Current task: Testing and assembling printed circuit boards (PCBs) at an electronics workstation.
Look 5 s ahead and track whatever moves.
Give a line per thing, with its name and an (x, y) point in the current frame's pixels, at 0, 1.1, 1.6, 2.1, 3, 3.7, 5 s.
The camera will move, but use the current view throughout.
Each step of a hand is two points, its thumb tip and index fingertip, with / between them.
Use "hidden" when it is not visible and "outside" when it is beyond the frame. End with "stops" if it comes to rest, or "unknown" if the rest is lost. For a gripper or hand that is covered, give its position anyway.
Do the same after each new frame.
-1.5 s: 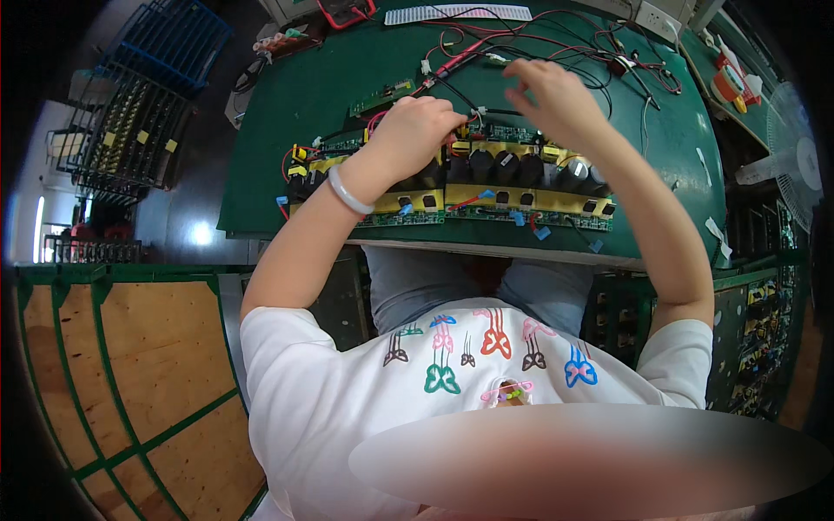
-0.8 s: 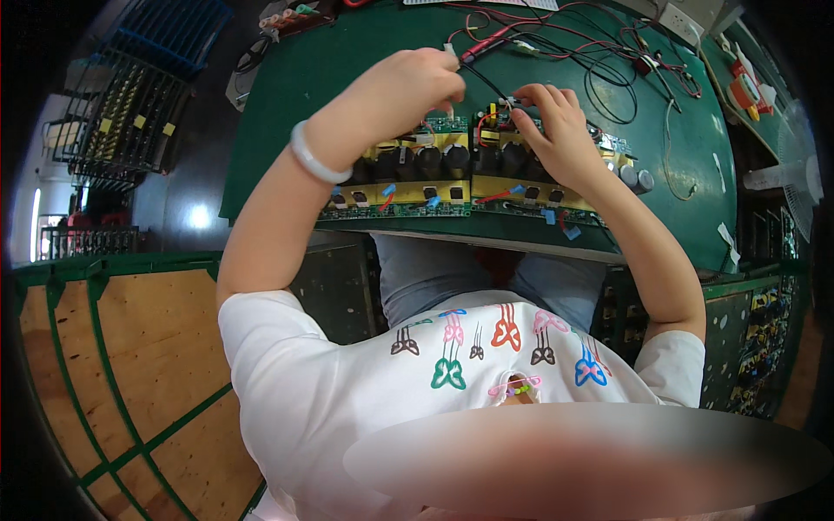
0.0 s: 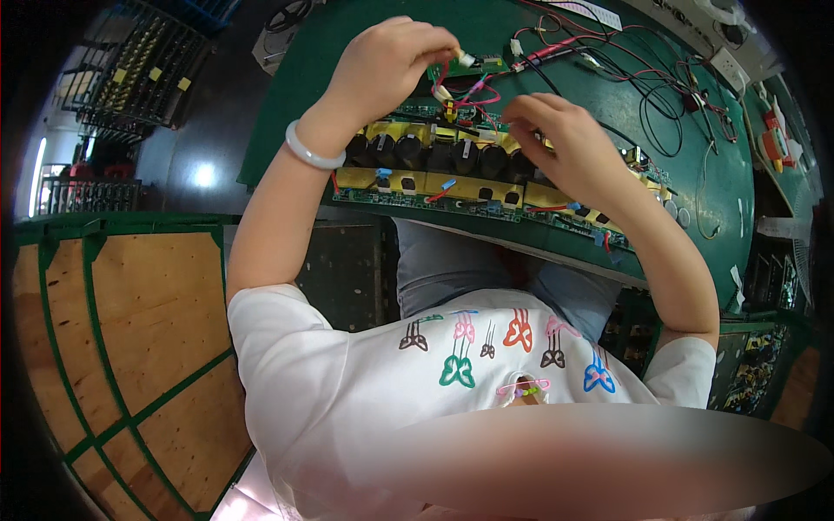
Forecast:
black cable with white plug: hidden (361, 188) (400, 136) (439, 90) hidden (532, 116) (471, 42)
pink wire harness with small white connector: (465, 60) (471, 83) (460, 42) (447, 42) (453, 97) (465, 91) (490, 90)
black lead with white connector: (517, 49) (517, 49) (517, 49) (517, 49) (517, 49) (517, 49) (494, 42)
left hand: (448, 55)/(457, 46) (455, 71)/(469, 65) (450, 36)/(467, 21) (424, 37)/(439, 26) (423, 112)/(418, 111) (429, 113)/(426, 109) (512, 27)/(522, 40)
right hand: (519, 131)/(512, 120) (380, 191)/(367, 150) (447, 121)/(414, 95) (481, 111)/(471, 97) unknown

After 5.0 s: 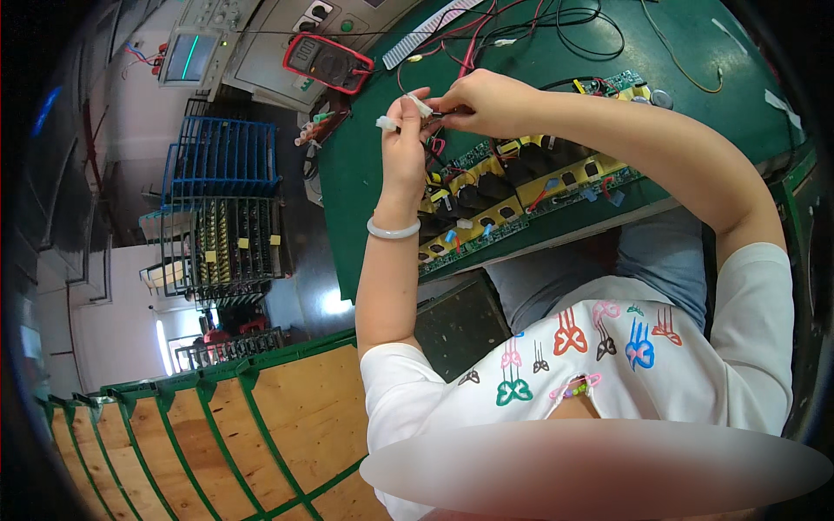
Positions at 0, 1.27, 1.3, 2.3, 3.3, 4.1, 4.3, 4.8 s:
black cable with white plug: (399, 128) (389, 143) (389, 143) (439, 122) (438, 122) (447, 126) (449, 125) (460, 123)
black lead with white connector: (421, 106) (416, 109) (416, 109) (426, 74) stops
left hand: (405, 97)/(429, 91) (408, 110)/(417, 96) (408, 109)/(416, 96) (454, 112)/(454, 94) (458, 119)/(454, 111) (462, 129)/(460, 120) (464, 129)/(461, 124) (470, 130)/(468, 131)
right hand: (445, 122)/(444, 112) (427, 94)/(412, 88) (427, 93)/(417, 88) (456, 105)/(444, 92) (470, 95)/(451, 88) (476, 108)/(459, 100) (477, 104)/(459, 98) (482, 102)/(464, 95)

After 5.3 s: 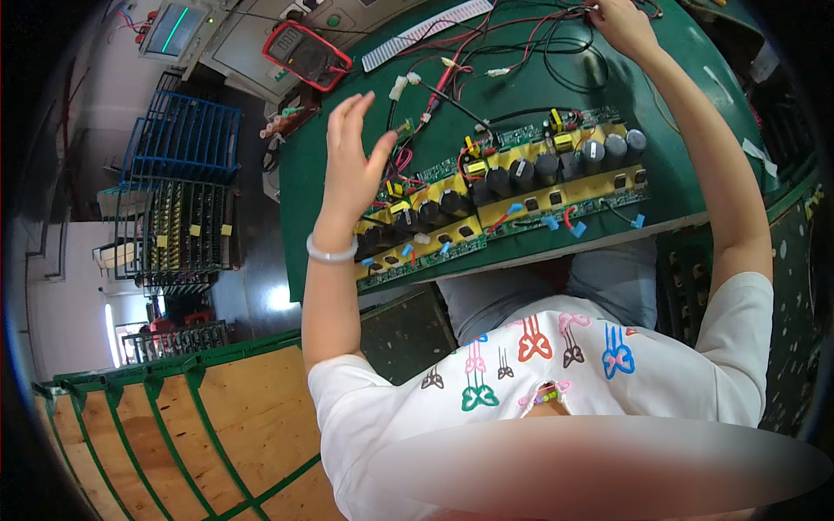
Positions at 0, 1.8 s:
thin yellow wire: (662, 111) (620, 313)
left hand: (392, 134)/(366, 97) (618, 332)/(643, 307)
right hand: (589, 14)/(595, 10) outside

